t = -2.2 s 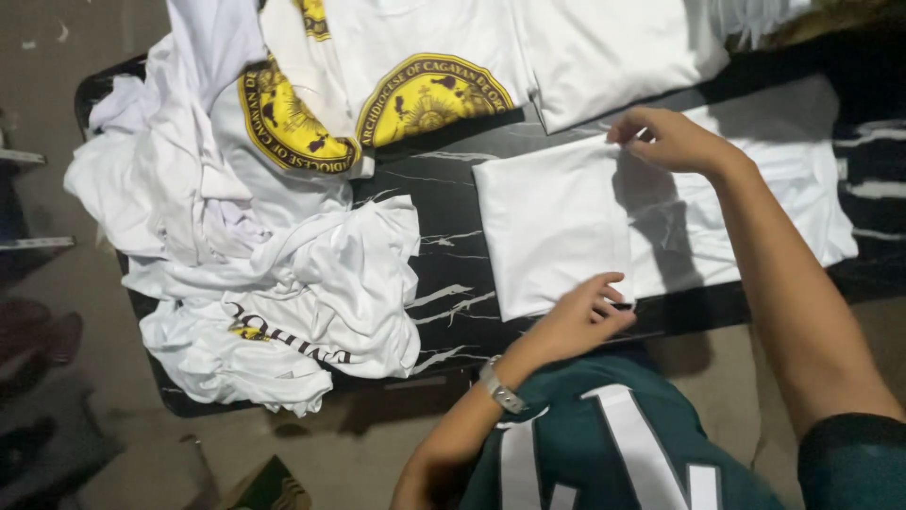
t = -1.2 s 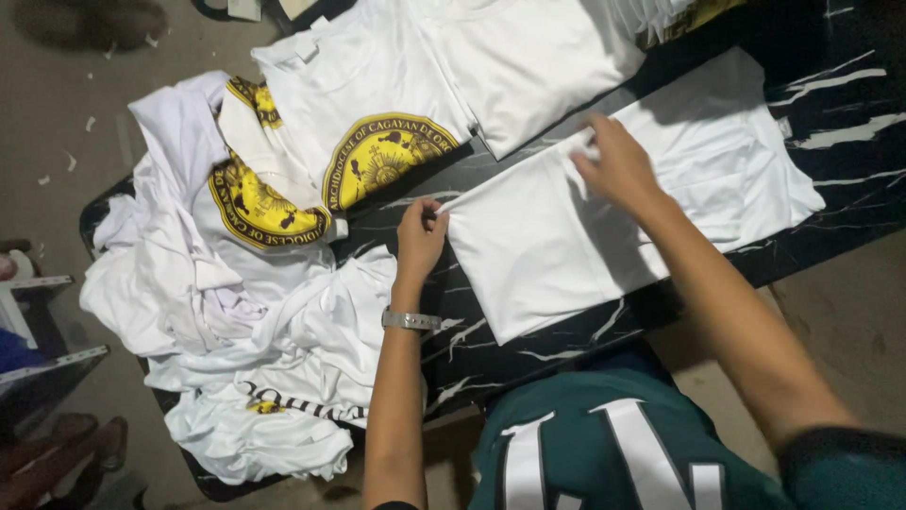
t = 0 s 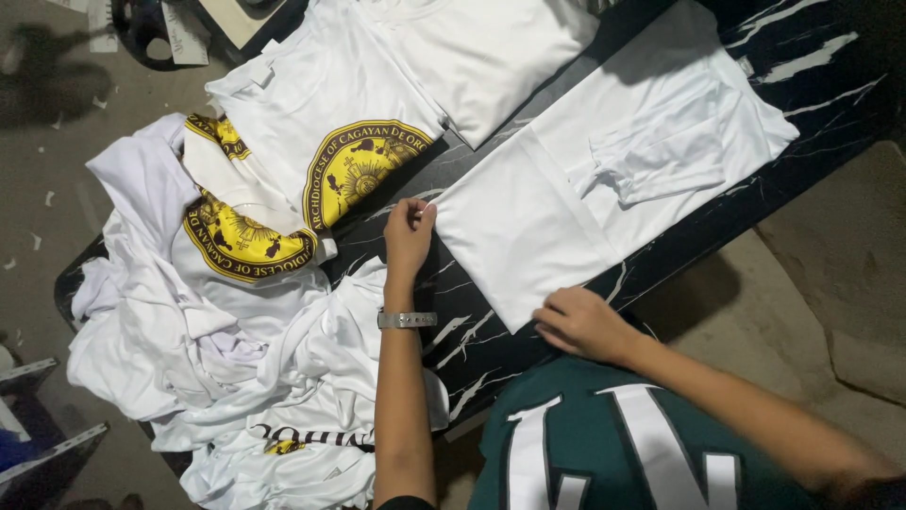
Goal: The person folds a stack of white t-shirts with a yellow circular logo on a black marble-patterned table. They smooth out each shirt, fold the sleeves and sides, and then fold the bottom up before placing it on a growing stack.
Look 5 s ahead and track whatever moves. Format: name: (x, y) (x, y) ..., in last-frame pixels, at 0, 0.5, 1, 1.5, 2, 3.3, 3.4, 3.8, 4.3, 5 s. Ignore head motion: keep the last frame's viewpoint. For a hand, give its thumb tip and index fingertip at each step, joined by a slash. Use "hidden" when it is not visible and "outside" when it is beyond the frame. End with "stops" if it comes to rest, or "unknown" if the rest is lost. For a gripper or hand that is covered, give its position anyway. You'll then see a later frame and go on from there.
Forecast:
white t-shirt with yellow logo: (609, 170) (618, 162) (634, 158) (654, 154) (658, 139) (670, 120) (672, 119) (682, 118) stops
left hand: (433, 207)/(426, 210) (433, 206)/(427, 207) (450, 192)/(443, 186) (623, 51)/(615, 53) (669, 29)/(665, 27) outside (701, 1)/outside (702, 69)/(721, 31) (599, 135)/(556, 121) (588, 148)/(615, 162)
right hand: (543, 332)/(538, 317) (524, 324)/(509, 312) (556, 299)/(550, 291) (740, 182)/(735, 170) (749, 161)/(761, 144) (778, 140)/(771, 131) (788, 138)/(783, 124) (752, 178)/(741, 161) (757, 177)/(753, 160) (605, 183)/(634, 140)

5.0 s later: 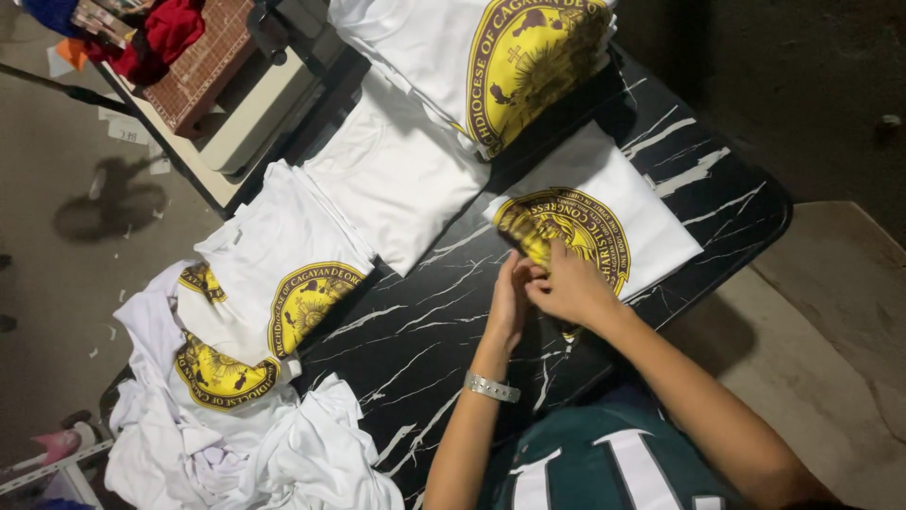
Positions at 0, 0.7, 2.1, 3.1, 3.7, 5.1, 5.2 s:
white t-shirt with yellow logo: (595, 227) (608, 220) (286, 252) (288, 249) (286, 242) (272, 243) (272, 243)
left hand: (514, 253)/(545, 259) (527, 237)/(554, 237) (247, 286)/(277, 258) (265, 293)/(239, 283) (267, 310)/(230, 301) (278, 260)/(253, 243) (278, 260)/(251, 242)
right hand: (533, 282)/(557, 241) (578, 251)/(573, 224) (259, 260)/(253, 235) (343, 267)/(356, 255) (363, 236)/(371, 221) (289, 260)/(269, 230) (288, 260)/(268, 230)

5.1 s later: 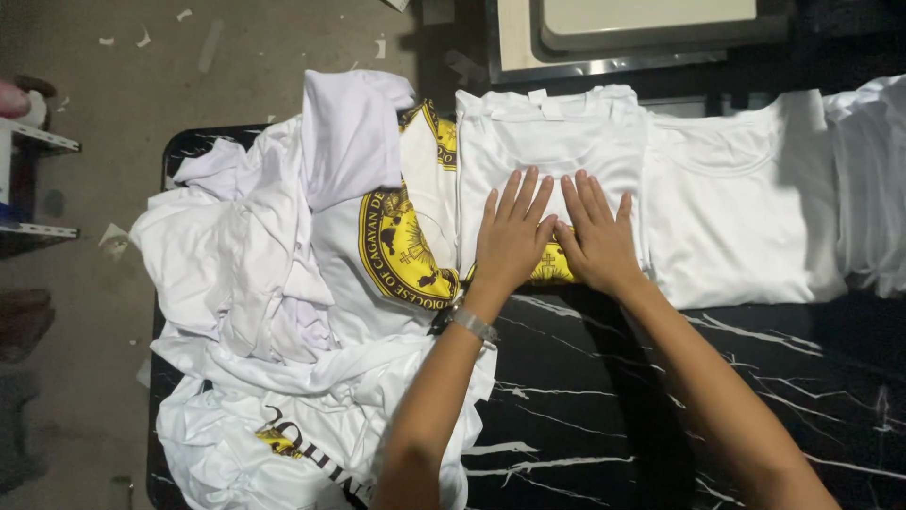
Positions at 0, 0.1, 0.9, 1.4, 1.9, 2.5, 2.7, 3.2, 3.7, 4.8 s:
white t-shirt with yellow logo: (382, 255) (382, 255) (378, 253) (290, 346) (525, 386) (769, 493) (593, 407) (546, 370) (581, 380) (564, 358)
left hand: (556, 220)/(550, 180) (556, 219)/(550, 178) (388, 258)/(374, 239) (239, 401)/(268, 354) (437, 396)/(464, 354) (633, 404)/(659, 369) (577, 381)/(551, 338) (512, 466)/(464, 451) (507, 464)/(500, 461) (374, 403)/(353, 395)
right hand: (560, 227)/(568, 180) (558, 226)/(568, 179) (527, 302)/(521, 251) (494, 395)/(493, 324) (618, 400)/(609, 359) outside outside (634, 325)/(649, 304) (705, 340)/(702, 329) (804, 412)/(815, 407)

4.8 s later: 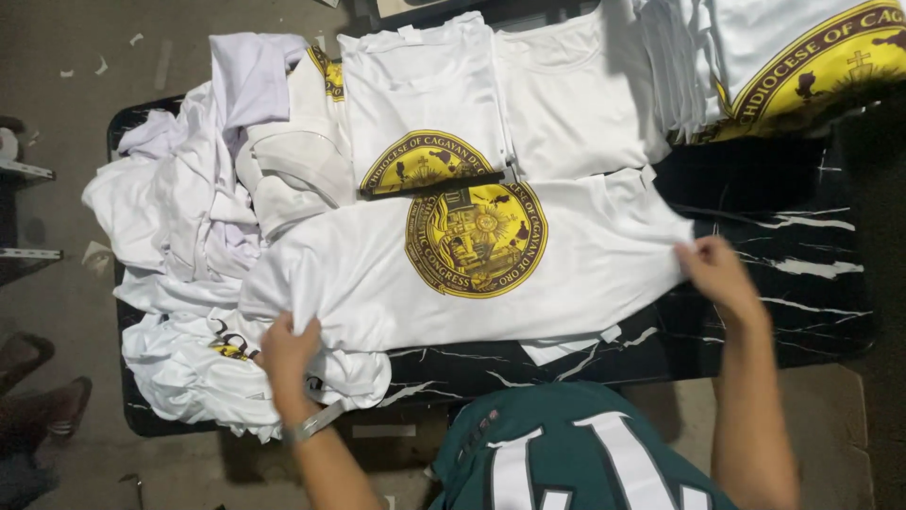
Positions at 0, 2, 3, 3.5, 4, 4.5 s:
white t-shirt with yellow logo: (474, 255) (505, 204) (538, 259) (540, 264) (543, 262) (534, 256)
left hand: (314, 320)/(297, 320) (283, 338)/(271, 313) (281, 326)/(292, 319) (349, 318)/(331, 329) (250, 262)/(270, 259) (313, 299)/(268, 277)
right hand: (675, 254)/(689, 252) (855, 294)/(819, 258) (757, 262)/(759, 263) (729, 246)/(747, 246) (782, 200)/(787, 192) (773, 202)/(783, 194)

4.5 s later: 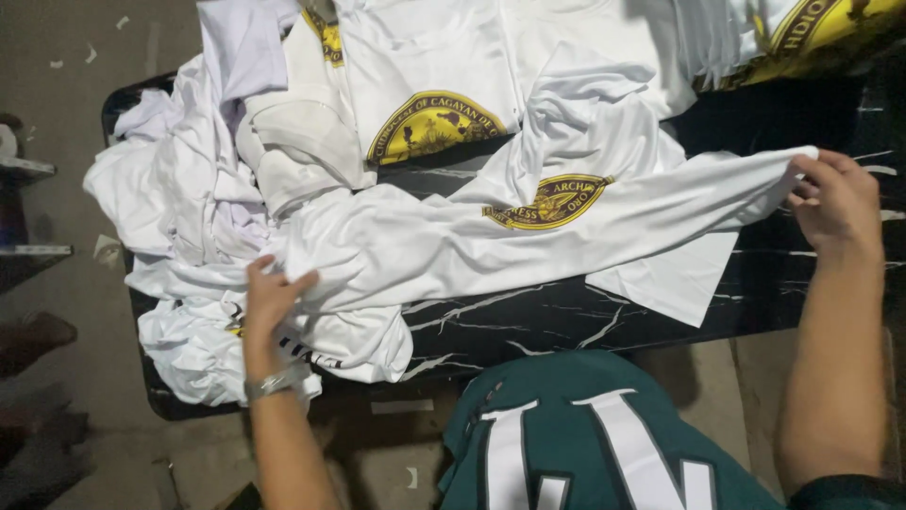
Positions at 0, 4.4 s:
left hand: (314, 279)/(269, 259) (245, 201)/(223, 212)
right hand: (797, 158)/(808, 150) (875, 94)/(873, 94)

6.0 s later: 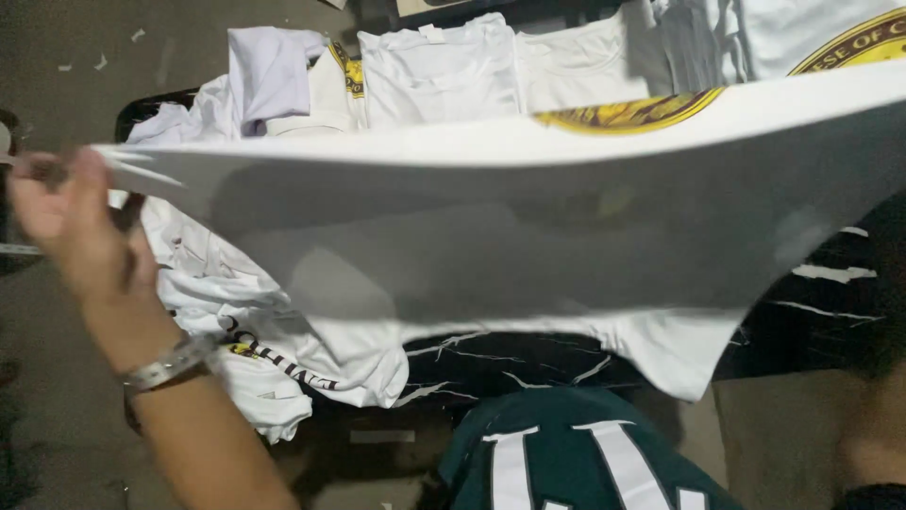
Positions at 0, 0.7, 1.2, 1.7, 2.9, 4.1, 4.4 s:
white t-shirt with yellow logo: (517, 205) (553, 361) (576, 463) (552, 283) (581, 278) (593, 285) (591, 281)

